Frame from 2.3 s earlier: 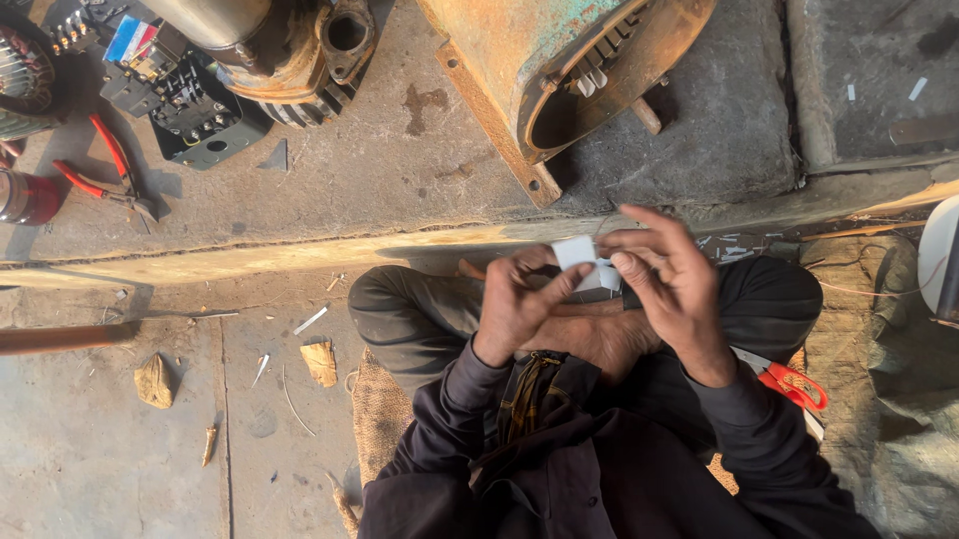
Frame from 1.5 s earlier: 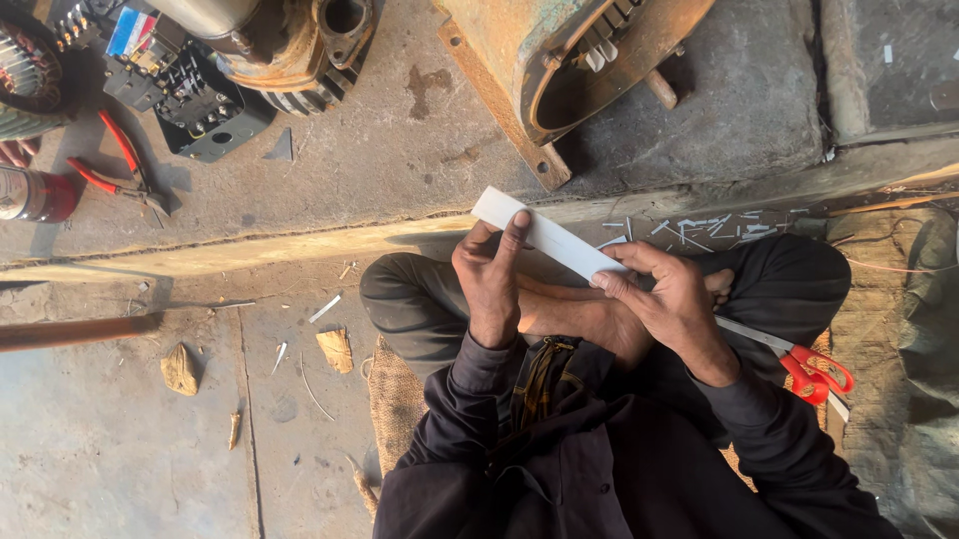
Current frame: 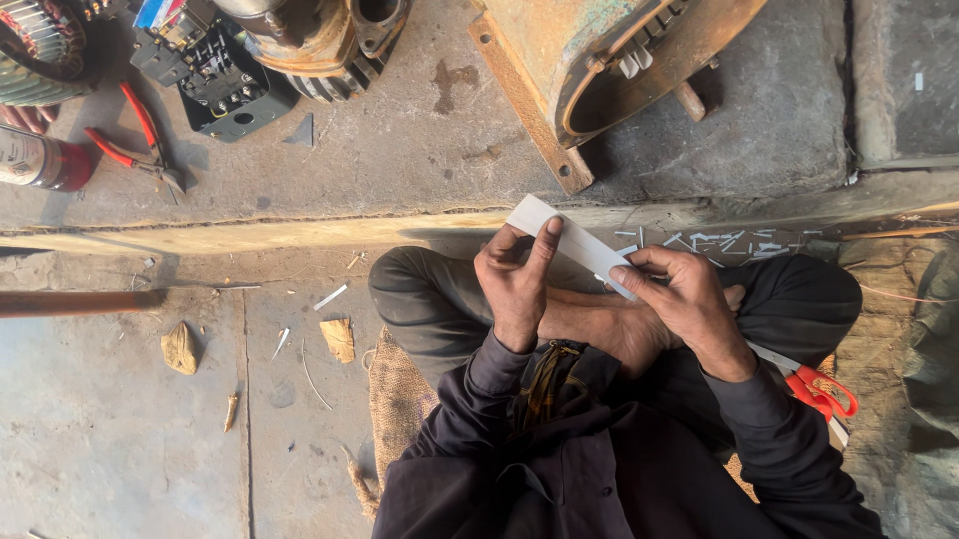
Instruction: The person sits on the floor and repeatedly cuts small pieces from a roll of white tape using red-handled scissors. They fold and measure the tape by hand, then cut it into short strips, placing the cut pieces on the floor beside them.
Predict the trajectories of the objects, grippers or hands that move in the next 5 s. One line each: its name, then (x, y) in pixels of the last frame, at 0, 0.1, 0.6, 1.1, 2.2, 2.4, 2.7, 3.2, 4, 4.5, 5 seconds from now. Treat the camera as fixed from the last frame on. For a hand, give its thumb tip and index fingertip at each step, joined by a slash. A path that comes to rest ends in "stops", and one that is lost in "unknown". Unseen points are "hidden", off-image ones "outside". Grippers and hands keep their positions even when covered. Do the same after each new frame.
red-handled scissors: (806, 382) (806, 382) (806, 382) (806, 382) (806, 382) (806, 382) (806, 382) (805, 377) (797, 374) (804, 390) (781, 385)
roll of white tape: (602, 265) (602, 266) (584, 273) hidden hidden (621, 275) (602, 276) (600, 276) (601, 278) (611, 278) (616, 276)
white tape strip: (574, 244) (572, 244) (560, 251) (535, 224) (496, 256) (494, 253) (574, 281) (579, 269) (578, 272) (584, 272) (587, 274)
left hand: (554, 226)/(552, 218) (552, 225)/(550, 217) (518, 223)/(511, 206) (614, 295)/(614, 263) (598, 282)/(588, 277) (588, 279)/(584, 272) (565, 278)/(558, 270) (571, 268)/(562, 258) (567, 272)/(558, 264) (572, 272)/(564, 264) (578, 272)/(570, 263)
right hand: (615, 275)/(615, 269) (616, 277)/(616, 271) (612, 291)/(606, 280) (612, 298)/(612, 276) (602, 290)/(606, 278) (607, 290)/(615, 256) (730, 315)/(748, 288) (788, 427)/(808, 394) (782, 409)/(813, 373) (780, 405)/(805, 377) (770, 420)/(763, 381)

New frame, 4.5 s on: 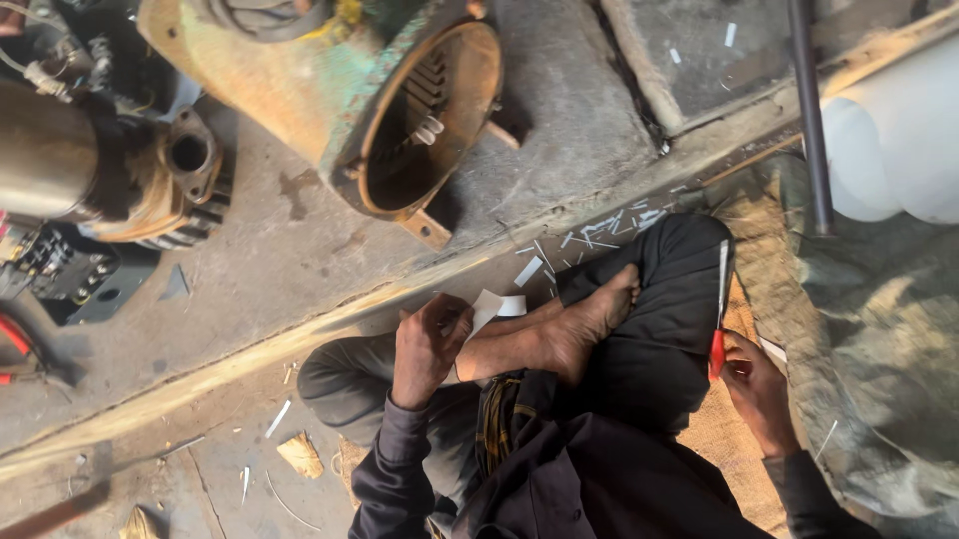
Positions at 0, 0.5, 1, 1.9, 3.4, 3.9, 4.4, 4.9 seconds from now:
red-handled scissors: (719, 332) (692, 340) (561, 389) (533, 390) (535, 396) stops
roll of white tape: (509, 305) (511, 303) (497, 292) (464, 294) (457, 300) stops
white tape strip: (484, 310) (484, 312) (474, 323) (469, 325) (475, 342) (478, 344) stops
left hand: (472, 315)/(464, 309) (475, 314)/(466, 307) (466, 319)/(460, 313) (462, 320)/(455, 316) (466, 336)/(458, 340) (471, 337)/(464, 335) (475, 335)/(466, 334) (481, 334)/(469, 334)
right hand: (710, 353)/(720, 318) (701, 373)/(684, 339) (612, 432)/(554, 393) (569, 429)/(527, 384) (569, 431)/(537, 382) (567, 424)/(539, 383) (574, 432)/(544, 383) (576, 430)/(548, 385)

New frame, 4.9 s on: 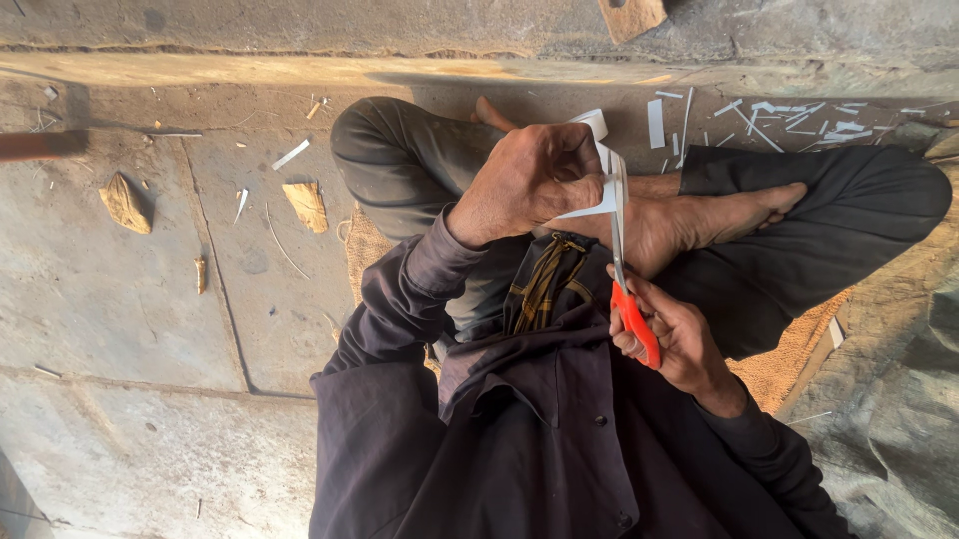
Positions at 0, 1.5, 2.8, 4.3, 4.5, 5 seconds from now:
red-handled scissors: (622, 290) (629, 284) (757, 290) (867, 340) stops
white tape strip: (598, 202) (606, 215) (609, 178) (607, 187) (618, 199) (699, 257)
white tape strip: hidden hidden hidden (820, 46) (711, 138) hidden
left hand: (609, 190)/(583, 178) (620, 211)/(601, 195) (605, 167)/(612, 162) (583, 193)/(591, 193) (590, 202)/(597, 201) (623, 233)/(632, 208)
right hand: (628, 330)/(619, 269) (622, 328)/(623, 261) (745, 314)/(759, 276) outside (752, 210)/(770, 170) (731, 237)/(705, 217)

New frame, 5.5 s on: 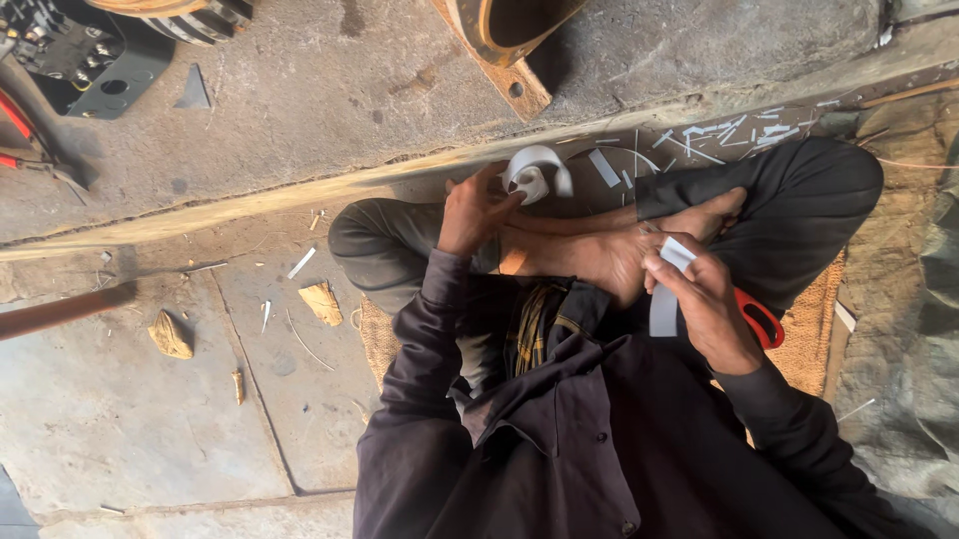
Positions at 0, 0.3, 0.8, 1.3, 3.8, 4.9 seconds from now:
roll of white tape: (527, 183) (547, 193) (578, 255) (580, 216) (433, 213) (497, 182)
white tape strip: (667, 284) (652, 283) (654, 270) (606, 234) hidden (618, 346)
left hand: (531, 189)/(516, 154) (573, 190)/(525, 142) (586, 254)/(573, 192) (590, 239)/(566, 171) (438, 215)/(421, 168) (587, 338)/(612, 286)
right hand: (650, 259)/(638, 241) (631, 258)/(619, 242) (620, 275)/(630, 244) (601, 242)/(603, 211) unknown

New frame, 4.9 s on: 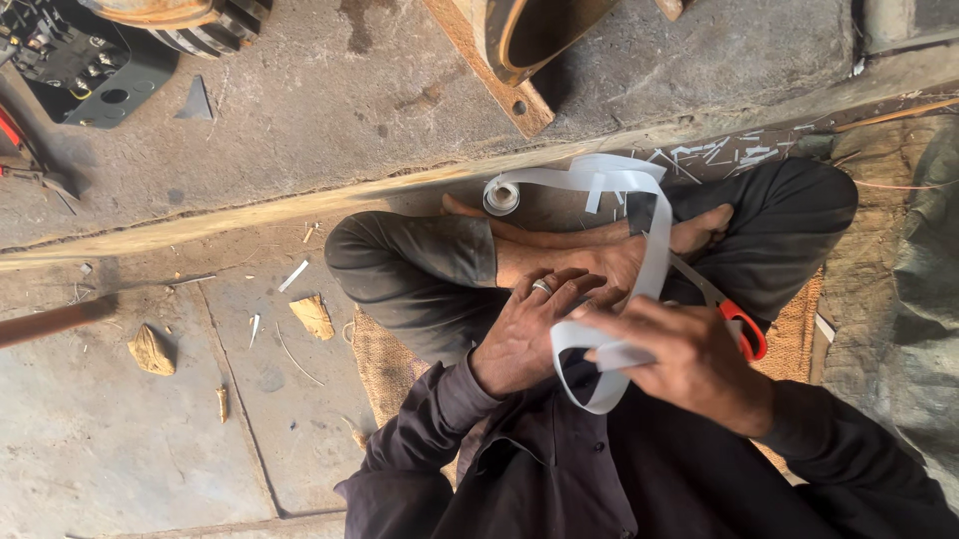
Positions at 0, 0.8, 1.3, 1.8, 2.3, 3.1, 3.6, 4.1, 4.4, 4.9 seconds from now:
white tape strip: (619, 355) (624, 355) (671, 324) (698, 231) (668, 192) (678, 202) (789, 201) (861, 176) (643, 294) (641, 277)
small white tape scrap: (595, 196) (595, 196) (595, 196) (595, 196) (587, 196) (633, 182) (725, 200) (740, 174) (748, 158) (748, 158)
left hand: (586, 349)/(610, 298) (581, 371)/(587, 333) (601, 384)/(599, 376) (530, 308)/(525, 298) (505, 321)/(501, 319) (509, 313)/(505, 306) (548, 304)/(544, 296) (550, 299)/(542, 289) (552, 279)/(550, 270) (573, 294)/(575, 267)
right hand: (601, 359)/(583, 305) (605, 374)/(597, 318) (645, 328)/(615, 297) (642, 247)/(625, 219) (579, 216)/(594, 171) (633, 189)/(631, 186) (736, 201)/(751, 197) (781, 185)/(852, 127) (631, 310)/(605, 298) (606, 284)/(606, 268)

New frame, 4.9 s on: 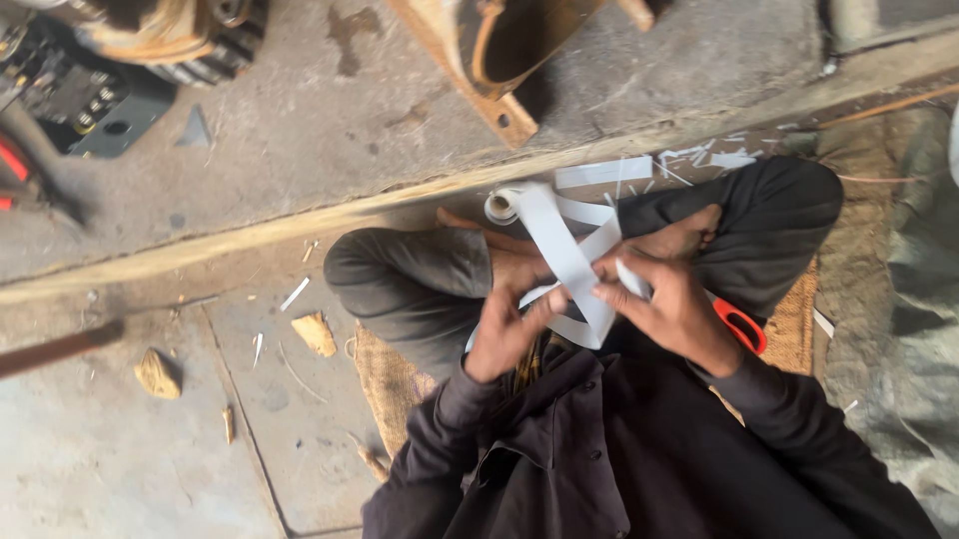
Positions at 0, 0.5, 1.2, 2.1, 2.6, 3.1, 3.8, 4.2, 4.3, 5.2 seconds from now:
white tape strip: (632, 280) (655, 279) (612, 251) (605, 249) (633, 283) (647, 319) (691, 256) (570, 279) stops
left hand: (565, 300)/(567, 273) (562, 250)/(573, 237) (596, 258)/(607, 250) (564, 237)/(582, 242) (538, 328)/(564, 342) (535, 266)/(557, 274) (572, 253)/(589, 253) (544, 245)/(570, 247) (547, 248)/(571, 252) (456, 275)/(480, 205)
right hand: (598, 289)/(598, 273) (676, 263)/(626, 230) (626, 241)/(637, 239) (632, 314)/(631, 313) (656, 257)/(660, 249) (657, 322)/(650, 313) (701, 265)/(700, 267) (595, 335)/(586, 328) (602, 334)/(589, 328) (597, 277)/(592, 266)

